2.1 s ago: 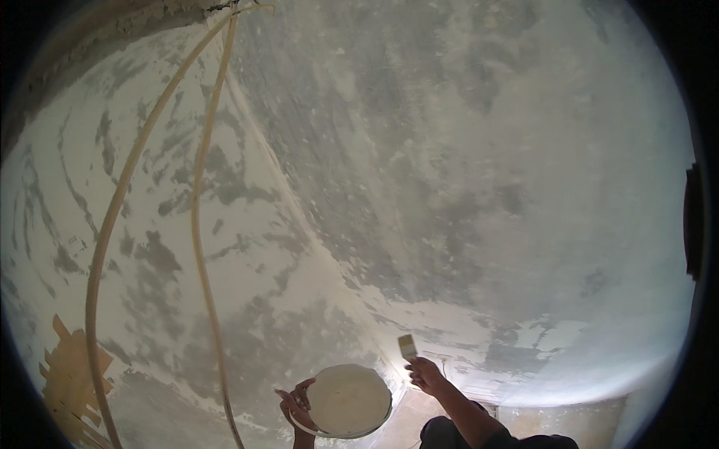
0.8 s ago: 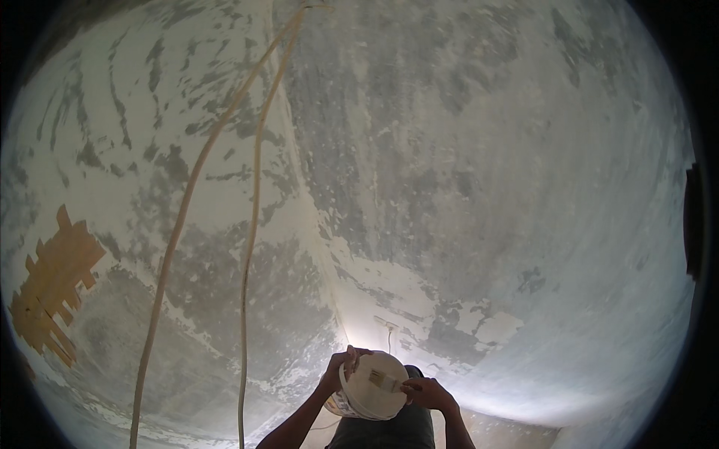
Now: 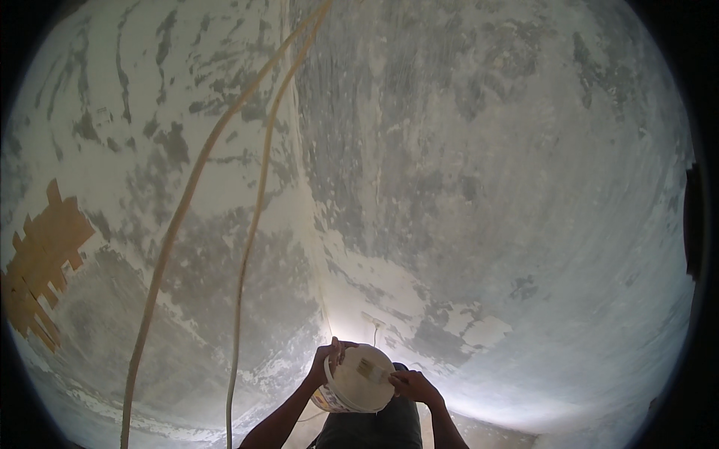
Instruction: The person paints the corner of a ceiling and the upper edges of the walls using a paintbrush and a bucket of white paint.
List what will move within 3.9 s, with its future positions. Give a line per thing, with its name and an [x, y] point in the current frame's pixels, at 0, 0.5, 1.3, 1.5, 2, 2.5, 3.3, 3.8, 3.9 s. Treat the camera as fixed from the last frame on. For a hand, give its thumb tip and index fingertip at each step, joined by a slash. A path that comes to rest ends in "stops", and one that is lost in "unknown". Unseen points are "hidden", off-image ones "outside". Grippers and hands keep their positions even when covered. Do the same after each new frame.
white paint bucket: [357, 381] [358, 382] [364, 390] [364, 394] [366, 396] [363, 395] [369, 396] stops
paintbrush: [377, 375] [370, 381] [359, 385] [356, 382] [349, 373] [354, 370] hidden hidden hidden
left hand: [334, 341]/[339, 361] [332, 346]/[341, 362] [340, 359]/[336, 379] [343, 363]/[343, 383] [346, 366]/[351, 381] [341, 366]/[337, 383] [355, 372]/[349, 385] stops
right hand: [391, 378]/[389, 379] [388, 381]/[383, 377] [354, 398]/[356, 399] [348, 403]/[350, 402] [346, 385]/[342, 382] [362, 385]/[359, 381] [353, 404]/[356, 405] stops

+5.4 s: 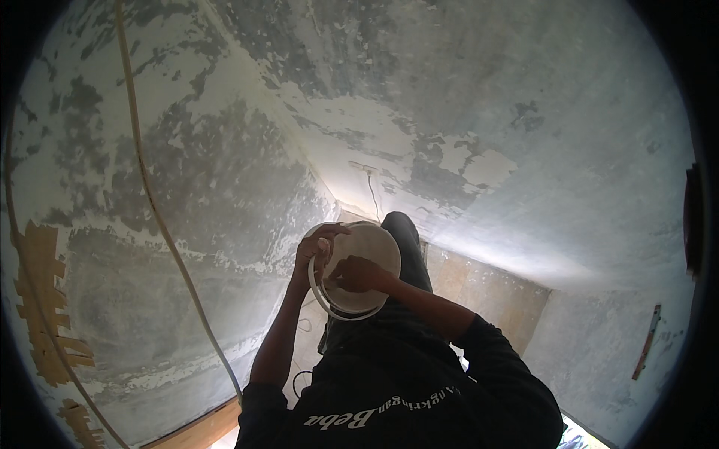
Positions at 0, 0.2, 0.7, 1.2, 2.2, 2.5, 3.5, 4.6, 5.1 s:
white paint bucket: [358, 268] [358, 269] [350, 265] [346, 263] [343, 262] [325, 251] [203, 169] [264, 201] [312, 247]
paintbrush: [331, 283] [328, 278] [342, 269] [349, 260] [352, 248] [348, 220] outside [296, 78] [389, 203]
left hand: [325, 240]/[327, 262] [323, 238]/[326, 262] [315, 236]/[321, 255] [305, 233]/[314, 255] [300, 235]/[309, 257] [261, 230]/[287, 250] [134, 176]/[166, 170] [193, 207]/[218, 217] [244, 227]/[276, 245]
right hand: [336, 282]/[332, 280] [333, 277]/[328, 276] [368, 270]/[357, 262] [382, 265]/[371, 255] [383, 253]/[372, 248] [374, 234]/[361, 229] outside [294, 91]/[299, 88] [391, 215]/[394, 217]

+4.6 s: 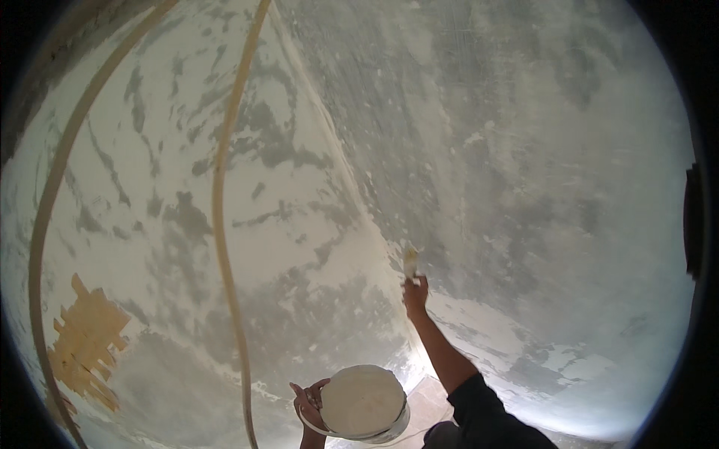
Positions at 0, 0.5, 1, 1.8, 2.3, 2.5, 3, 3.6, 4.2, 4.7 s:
white paint bucket: [364, 403] outside outside outside outside outside outside outside [428, 447] [424, 427]
paintbrush: [410, 266] [481, 407] [492, 428] outside outside outside outside outside [463, 443] [453, 415]
left hand: [287, 386]/[312, 404] [340, 427]/[367, 445] [382, 431]/outside [364, 448]/outside outside outside outside outside [338, 444]/outside [334, 433]/[371, 443]
right hand: [406, 279]/[411, 277] [480, 418]/[482, 420] [497, 441]/[495, 441] outside outside/[447, 448] [455, 446]/[457, 437] outside/[452, 436] outside/[444, 437] [461, 427]/[457, 410] [450, 395]/[446, 389]

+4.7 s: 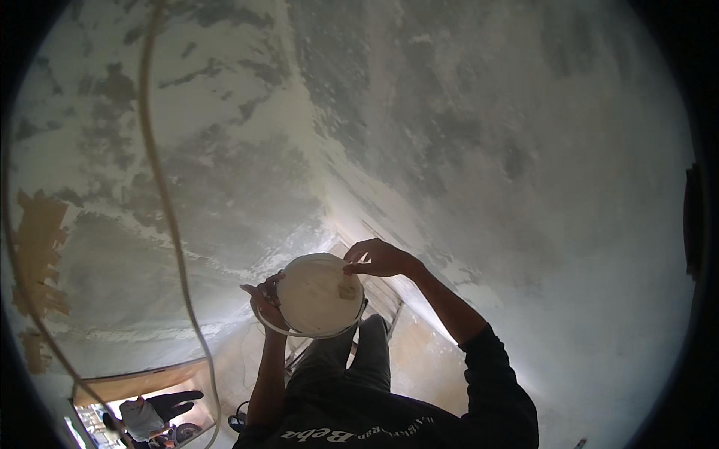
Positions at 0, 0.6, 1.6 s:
white paint bucket: [320, 294] [324, 295] [305, 382]
paintbrush: [347, 291] [347, 288] [305, 361]
left hand: [242, 286]/[272, 300] [254, 307]/[282, 300] [278, 398]/[285, 393]
right hand: [348, 269]/[347, 262] [335, 267]/[338, 250] [297, 362]/[292, 352]

